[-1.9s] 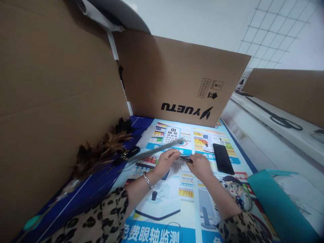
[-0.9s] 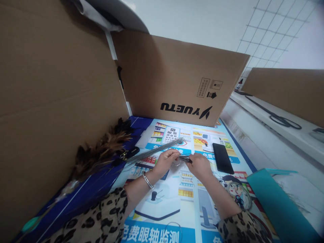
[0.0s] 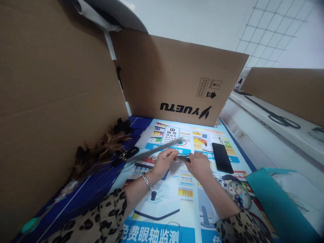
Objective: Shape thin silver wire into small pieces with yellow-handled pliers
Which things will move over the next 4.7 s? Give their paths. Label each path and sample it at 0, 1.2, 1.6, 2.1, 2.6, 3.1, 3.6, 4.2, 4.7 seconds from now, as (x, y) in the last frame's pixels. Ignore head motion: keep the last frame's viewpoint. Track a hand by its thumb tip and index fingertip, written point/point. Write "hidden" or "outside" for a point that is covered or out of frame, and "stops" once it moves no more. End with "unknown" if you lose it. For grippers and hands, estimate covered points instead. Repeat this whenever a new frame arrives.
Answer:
yellow-handled pliers: (187, 159) (187, 159) (190, 160) (189, 168) (183, 178) (181, 182) (179, 182) (187, 161) (186, 160)
right hand: (186, 160)/(191, 159) (187, 160)/(189, 162) (184, 158)/(186, 162) (182, 165)/(182, 166) (178, 170)/(178, 168) (177, 170)/(178, 170) (177, 170)/(178, 170) (186, 160)/(186, 160) (188, 162)/(188, 162)

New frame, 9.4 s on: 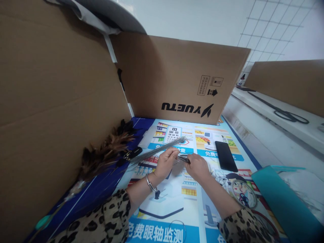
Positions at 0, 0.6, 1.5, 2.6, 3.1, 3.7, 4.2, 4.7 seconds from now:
yellow-handled pliers: (187, 160) (187, 160) (190, 161) (193, 159) (195, 158) stops

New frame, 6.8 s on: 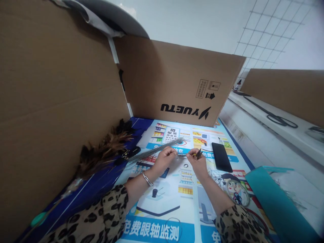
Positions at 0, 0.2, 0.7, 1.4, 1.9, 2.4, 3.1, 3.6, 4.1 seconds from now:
yellow-handled pliers: (198, 155) (194, 157) (190, 158) (191, 157) (194, 155) (197, 154) (195, 154) (199, 152) (199, 151)
right hand: (188, 154)/(190, 154) (186, 156)/(186, 157) (181, 159)/(182, 156) (182, 158)/(183, 159) (186, 156)/(185, 159) (188, 154)/(185, 152) (188, 154)/(186, 157) (191, 151)/(189, 154) (191, 151)/(190, 154)

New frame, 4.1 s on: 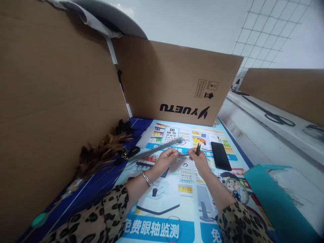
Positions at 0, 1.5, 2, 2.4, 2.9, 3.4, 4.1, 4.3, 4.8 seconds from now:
yellow-handled pliers: (198, 150) (190, 172) (171, 185) (171, 185) (186, 165) (194, 157) (191, 161) (191, 159) (191, 157)
thin silver wire piece: (183, 155) (174, 152) (174, 151) (175, 151) (178, 154) (183, 156) stops
left hand: (178, 153)/(179, 155) (171, 148)/(172, 151) (171, 148)/(172, 151) (172, 148)/(173, 151) (174, 149)/(175, 153) (180, 158)/(181, 162) (180, 157)/(180, 162) (180, 156)/(180, 161) (182, 158)/(180, 163)
right hand: (191, 150)/(189, 153) (192, 174)/(193, 169) (178, 177)/(178, 180) (178, 178)/(178, 180) (190, 163)/(186, 164) (190, 160)/(189, 161) (188, 163)/(189, 166) (189, 161)/(189, 163) (188, 158)/(191, 160)

